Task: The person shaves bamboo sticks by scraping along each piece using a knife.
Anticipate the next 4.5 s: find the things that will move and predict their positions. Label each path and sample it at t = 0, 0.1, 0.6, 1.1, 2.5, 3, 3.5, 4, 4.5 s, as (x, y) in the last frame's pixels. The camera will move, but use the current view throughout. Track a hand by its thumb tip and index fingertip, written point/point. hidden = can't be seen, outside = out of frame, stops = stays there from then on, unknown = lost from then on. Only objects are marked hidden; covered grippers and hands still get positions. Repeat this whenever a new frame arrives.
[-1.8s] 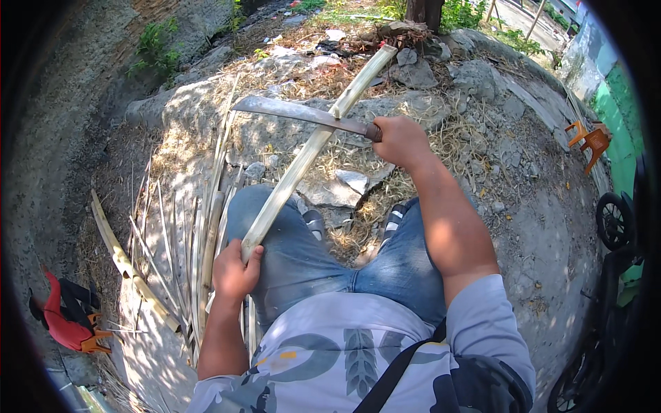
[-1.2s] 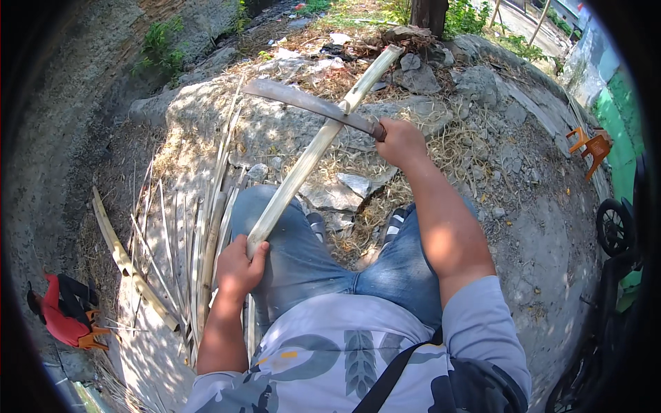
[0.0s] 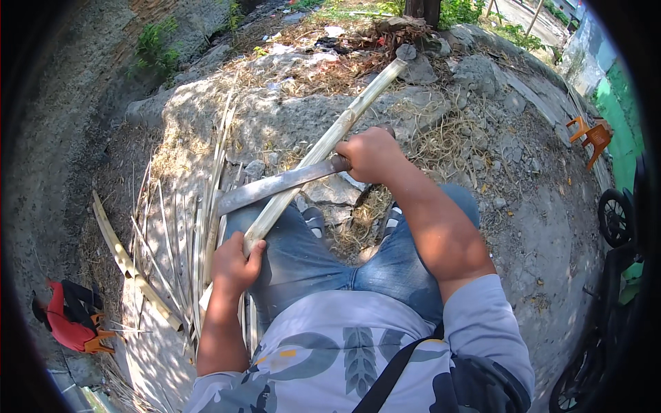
long machete knife: (299, 177) (306, 157) (302, 171) (311, 137) (329, 97) (307, 134) (326, 98) (333, 81) (299, 146)
split bamboo strip: (313, 160) (309, 155) (310, 156) (308, 154) (312, 148) (310, 147) (310, 149) (313, 141) (296, 145)
left hand: (262, 242)/(245, 249) (262, 243)/(245, 249) (261, 241)/(245, 248) (263, 238)/(246, 246) (262, 239)/(247, 243) (262, 238)/(247, 242) (262, 238)/(246, 243) (265, 233)/(251, 237) (257, 232)/(244, 233)
right hand: (357, 162)/(353, 155) (363, 151)/(361, 144) (359, 156)/(359, 149) (371, 148)/(370, 141) (381, 133)/(381, 123) (371, 146)/(368, 138) (379, 135)/(379, 129) (386, 119)/(390, 115) (367, 149)/(362, 139)

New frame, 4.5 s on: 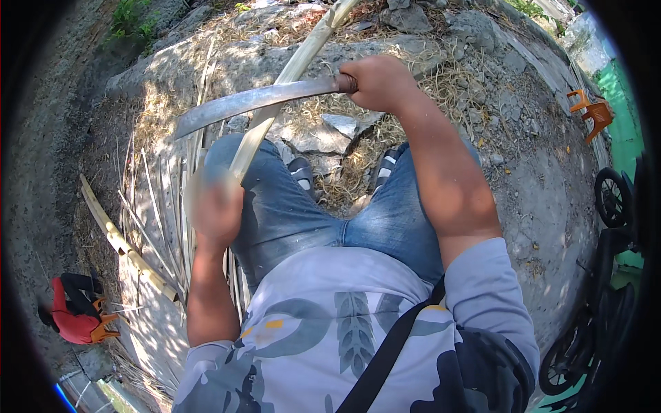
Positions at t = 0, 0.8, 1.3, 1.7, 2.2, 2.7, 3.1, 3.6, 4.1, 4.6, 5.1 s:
long machete knife: (283, 92) (283, 87) (322, 28) (308, 34) (323, 26) (309, 36) (301, 54) (295, 55) (276, 118) (281, 57) (300, 42)
split bamboo strip: (279, 91) (266, 101) (291, 77) (291, 77) (294, 77) (295, 90) (290, 98) (275, 97) (276, 94) (272, 106) (268, 101)
left hand: (239, 187)/(227, 190) (237, 185)/(230, 186) (242, 188)/(230, 191) (242, 185)/(234, 187) (248, 181)/(233, 189) (238, 205)/(222, 209) (234, 216)/(220, 226) (221, 219)/(206, 227) (229, 218)/(216, 227) (227, 227)/(214, 239) (216, 225)/(205, 235)
right hand: (357, 94)/(352, 83) (350, 88)/(345, 76) (380, 69)/(381, 62) (376, 75)/(376, 67) (387, 65)/(389, 57) (373, 72)/(373, 64) (367, 86)/(364, 76) (364, 78)/(363, 68) (342, 99)/(341, 91) (351, 104)/(343, 96) (362, 78)/(364, 74)

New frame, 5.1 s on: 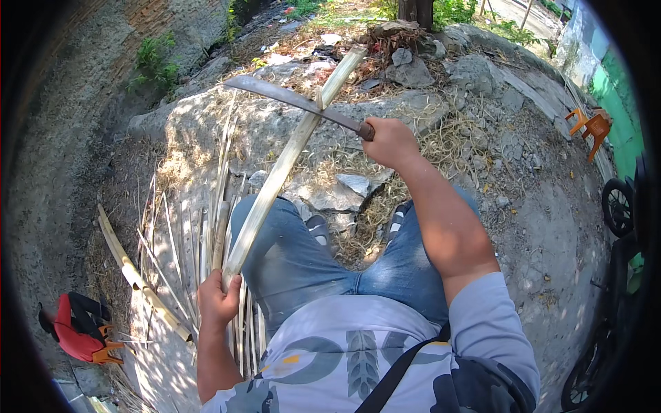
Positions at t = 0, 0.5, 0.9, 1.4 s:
long machete knife: (312, 106) (333, 92) (294, 174) (359, 64)
split bamboo strip: (285, 162) (284, 181) (286, 183) (256, 161)
left hand: (239, 273)/(227, 281) (225, 293)/(212, 297) (232, 290)/(220, 293) (218, 290)/(208, 298)
right hand: (368, 139)/(370, 134) (386, 128)/(389, 123) (354, 157)/(351, 151) (386, 122)/(389, 117)

